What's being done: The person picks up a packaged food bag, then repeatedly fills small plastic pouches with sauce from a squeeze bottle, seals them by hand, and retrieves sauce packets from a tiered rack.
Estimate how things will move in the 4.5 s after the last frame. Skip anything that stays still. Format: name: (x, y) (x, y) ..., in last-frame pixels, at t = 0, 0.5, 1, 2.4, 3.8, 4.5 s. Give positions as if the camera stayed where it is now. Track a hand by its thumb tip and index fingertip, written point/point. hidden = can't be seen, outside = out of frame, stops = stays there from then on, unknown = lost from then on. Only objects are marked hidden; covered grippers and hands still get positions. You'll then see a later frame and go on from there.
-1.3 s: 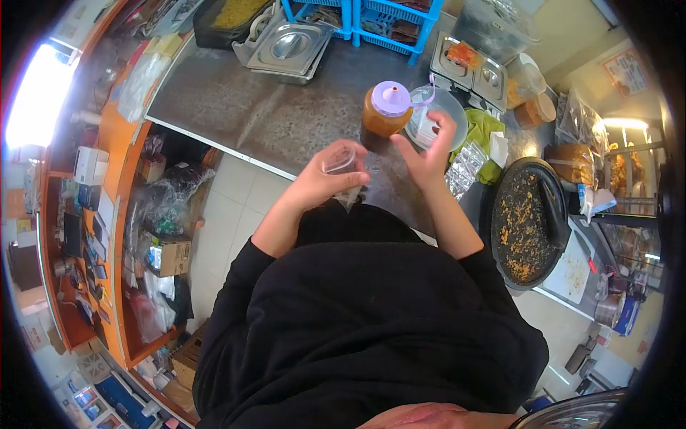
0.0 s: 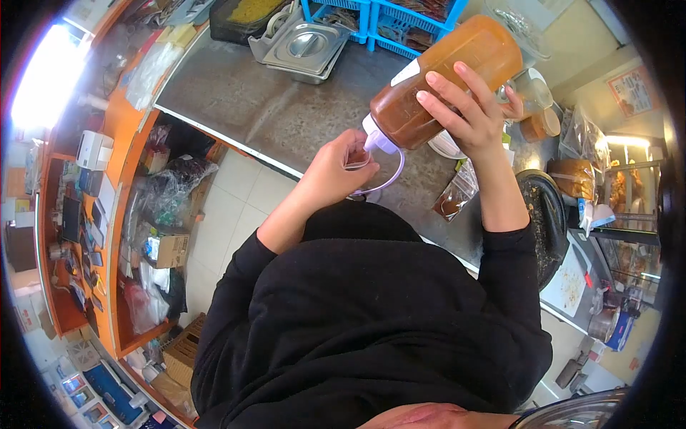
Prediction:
sauce squeeze bottle with purple cap: (442, 86) (416, 107) (402, 118) stops
small clear plastic pouch: (358, 166) (352, 156) (354, 154) (451, 206) (470, 178) (476, 186)
left hand: (377, 167)/(367, 147) (371, 160)/(354, 142) (364, 143)/(372, 122) (445, 203)/(449, 184) (469, 184)/(468, 157) (374, 193)/(389, 185)
right hand: (439, 101)/(422, 97) (421, 118)/(418, 96) (400, 129)/(449, 107) (461, 208)/(465, 204) (475, 170)/(479, 169) (488, 187)/(490, 186)

